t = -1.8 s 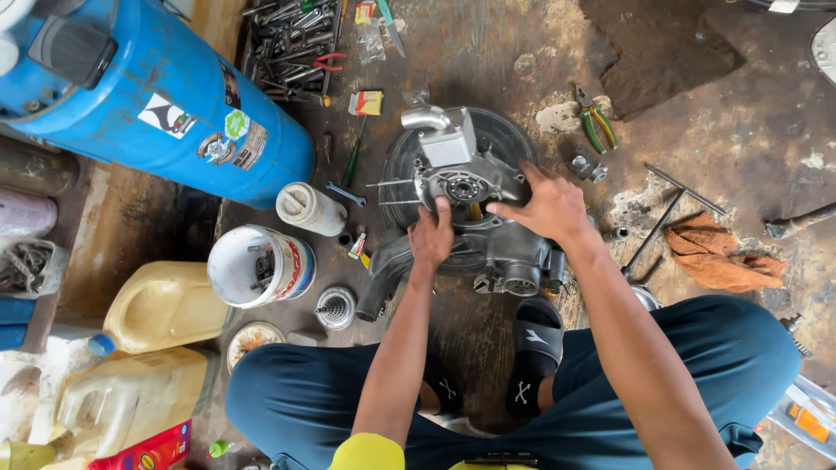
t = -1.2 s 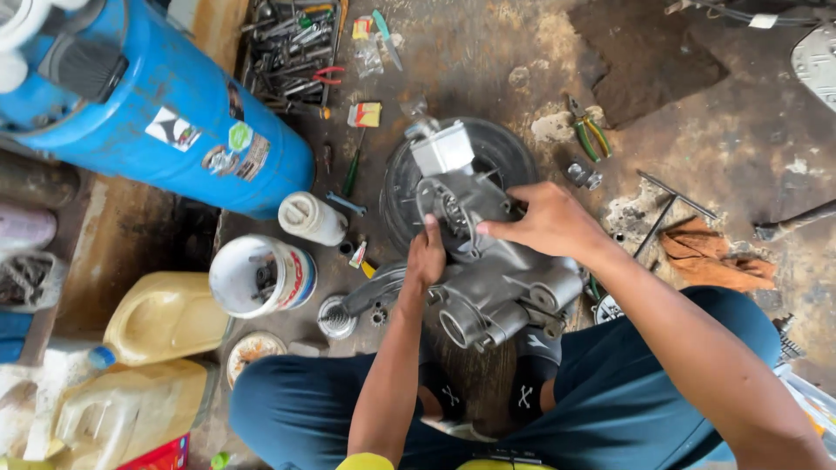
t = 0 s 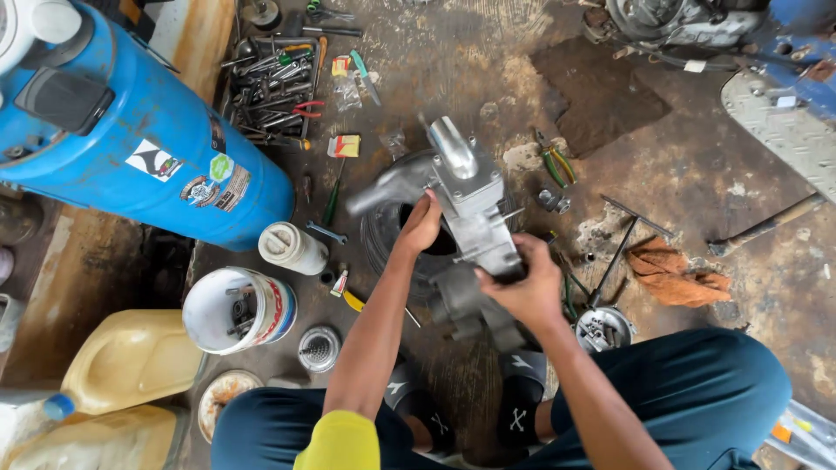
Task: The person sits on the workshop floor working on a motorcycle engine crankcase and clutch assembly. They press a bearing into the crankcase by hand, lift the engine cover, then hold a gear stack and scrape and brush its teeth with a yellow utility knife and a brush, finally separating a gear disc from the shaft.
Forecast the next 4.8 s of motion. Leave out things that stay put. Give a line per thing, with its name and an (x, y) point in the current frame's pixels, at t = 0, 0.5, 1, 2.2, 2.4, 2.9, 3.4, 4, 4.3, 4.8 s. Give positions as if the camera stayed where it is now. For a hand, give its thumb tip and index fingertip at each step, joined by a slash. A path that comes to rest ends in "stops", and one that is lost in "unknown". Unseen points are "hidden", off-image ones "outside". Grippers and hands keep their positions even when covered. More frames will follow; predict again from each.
silver engine crankcase: (468, 228) (463, 229) (465, 237) (468, 239) (470, 238) (468, 241) (445, 235) (428, 230) stops
left hand: (429, 190)/(439, 193) (439, 199)/(437, 191) (417, 204)/(426, 186) (477, 220)/(451, 160) (478, 221)/(455, 161) (427, 197)/(453, 164) (481, 205)/(442, 168) (437, 208)/(427, 167) (432, 213)/(420, 169) (426, 209)/(411, 166)
right hand: (481, 274)/(517, 236) (465, 274)/(503, 253) (461, 274)/(496, 252) (473, 269)/(493, 255) (473, 269)/(495, 256) (480, 269)/(493, 255) (430, 281)/(441, 276) (432, 298)/(428, 291) (498, 229)/(481, 242) (456, 216)/(460, 226)

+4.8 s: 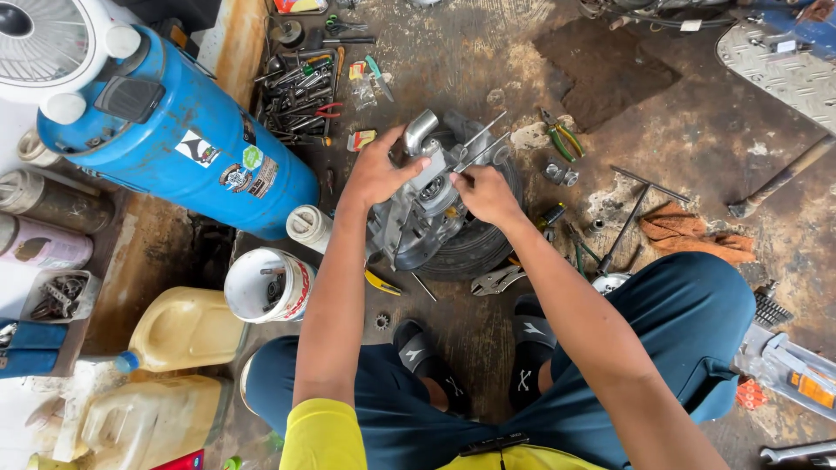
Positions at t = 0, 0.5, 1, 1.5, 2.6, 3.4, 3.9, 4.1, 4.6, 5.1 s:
silver engine crankcase: (428, 193) (428, 191) (431, 191) (431, 188) (439, 188) (440, 184) (438, 182) (434, 181) (432, 175) (419, 183)
left hand: (424, 168)/(410, 131) (430, 166)/(413, 129) (431, 166)/(414, 131) (433, 168)/(415, 134) (429, 168)/(401, 134) (427, 177)/(392, 140) (402, 203)/(383, 178) (390, 202)/(378, 178) (392, 205)/(388, 189) (376, 203)/(389, 194)
right hand: (455, 178)/(461, 190) (455, 183)/(464, 179) (464, 207)/(458, 214) (428, 226)/(423, 242) (491, 183)/(484, 188) (474, 201)/(471, 197) (483, 182)/(478, 189) (483, 185)/(478, 191) (452, 162)/(452, 136) (455, 162)/(445, 143)

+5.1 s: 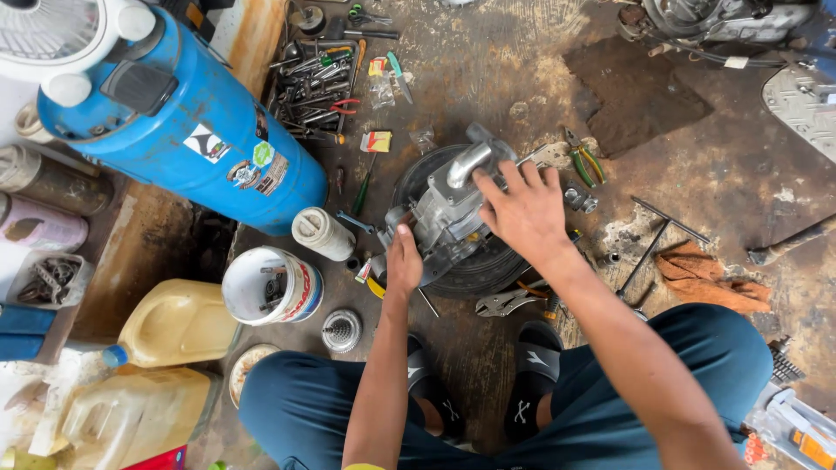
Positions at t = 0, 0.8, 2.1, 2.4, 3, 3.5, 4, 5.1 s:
silver engine crankcase: (447, 209) (457, 208) (461, 206) (462, 205) (463, 205) (464, 205) (483, 197) (483, 197)
left hand: (399, 224)/(411, 212) (416, 189)/(424, 196) (422, 191)/(419, 189) (421, 191)/(416, 188) (423, 194)/(417, 192) (422, 194)/(416, 191) (480, 175)/(481, 169) (727, 338)/(724, 336)
right hand: (489, 194)/(481, 173) (531, 228)/(528, 217) (514, 238)/(513, 227) (513, 238)/(512, 228) (514, 239)/(510, 228) (513, 239)/(510, 228) (588, 270)/(583, 244) (767, 380)/(775, 391)

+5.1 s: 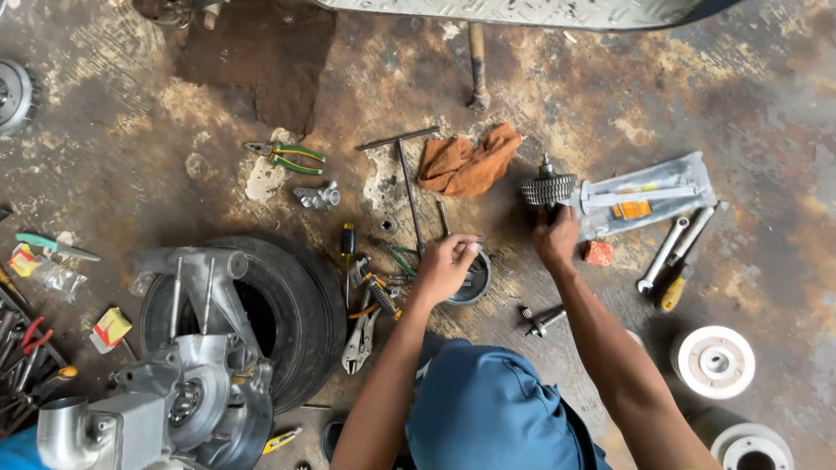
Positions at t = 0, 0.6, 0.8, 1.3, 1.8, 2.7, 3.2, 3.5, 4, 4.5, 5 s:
gear stack on shaft: (549, 189) (420, 218) (384, 229) (355, 260) (324, 285) (294, 324) (386, 269) (395, 266) outside outside outside
left hand: (477, 248)/(478, 241) (345, 229)/(390, 183) (336, 251)/(362, 212) (302, 298)/(338, 235) (276, 320)/(313, 267) (259, 349)/(286, 309) (370, 265)/(385, 269) (374, 258)/(383, 264) outside outside outside
right hand: (541, 212)/(551, 212) (420, 258)/(432, 263) (375, 277)/(390, 281) (342, 312)/(368, 318) (412, 298)/(403, 289) (428, 283)/(419, 267) (469, 293)/(462, 278) (519, 267)/(507, 258) outside outside outside

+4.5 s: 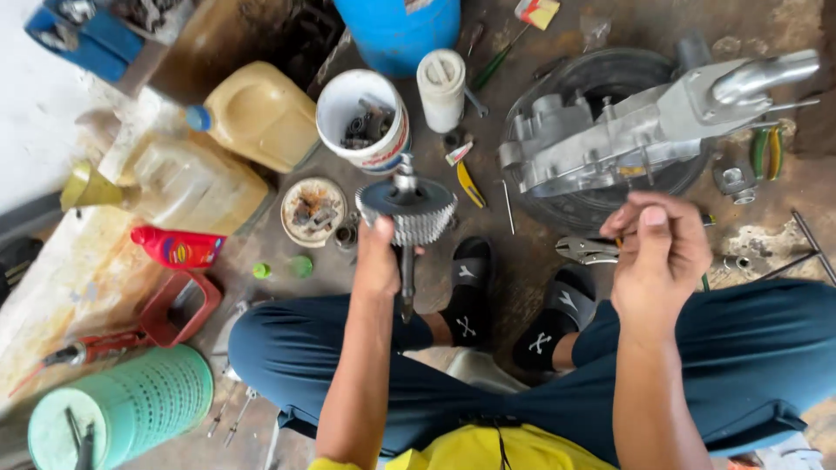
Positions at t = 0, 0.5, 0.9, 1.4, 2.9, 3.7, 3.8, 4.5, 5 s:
gear stack on shaft: (406, 211) (345, 199) (350, 203) (364, 207) (389, 206) (398, 204) (405, 201) (419, 209) (414, 210)
dark flat metal file: hidden hidden hidden (432, 234) (462, 297) (481, 305) (458, 291) (477, 300) (497, 316)
left hand: (383, 221)/(402, 195) (308, 201)/(340, 189) (305, 194)/(352, 196) (315, 204)/(370, 192) (363, 232)/(374, 178) (353, 214)/(392, 175) (369, 218)/(400, 186) (385, 209)/(407, 196) (376, 211)/(396, 193)
right hand: (648, 213)/(640, 202) (426, 229)/(418, 224) (391, 264)/(392, 260) (464, 251)/(464, 227) (472, 281)/(485, 248) (482, 286)/(492, 255) (462, 275)/(471, 239) (502, 258)/(494, 246) (514, 287)/(506, 262)

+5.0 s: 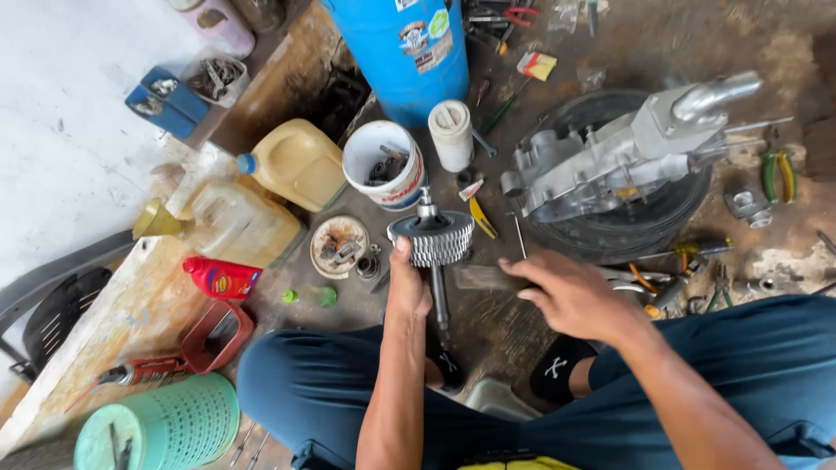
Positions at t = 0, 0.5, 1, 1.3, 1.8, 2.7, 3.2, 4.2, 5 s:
gear stack on shaft: (432, 238) (430, 242) (395, 236) (396, 228) (414, 241) (436, 249) (431, 253) stops
yellow utility knife: (482, 217) (482, 217) (482, 217) (489, 205) (515, 214) (468, 229) (488, 226) (494, 253) (483, 261)
dark flat metal file: (491, 278) (502, 277) (488, 305) stops
left hand: (399, 237)/(416, 225) (387, 231)/(430, 208) (351, 235)/(395, 217) (349, 225)/(398, 205) (370, 236)/(416, 222) (391, 243)/(435, 240) (388, 243)/(434, 246) (391, 264)/(431, 245) (383, 251)/(430, 246)
right hand: (524, 294)/(515, 273) (526, 301)/(519, 279) (486, 248)/(497, 228) (495, 232)/(505, 219) (492, 241)/(497, 227) (440, 250)/(453, 235) (451, 254)/(462, 240) (460, 271)/(464, 249) (450, 268)/(456, 252)

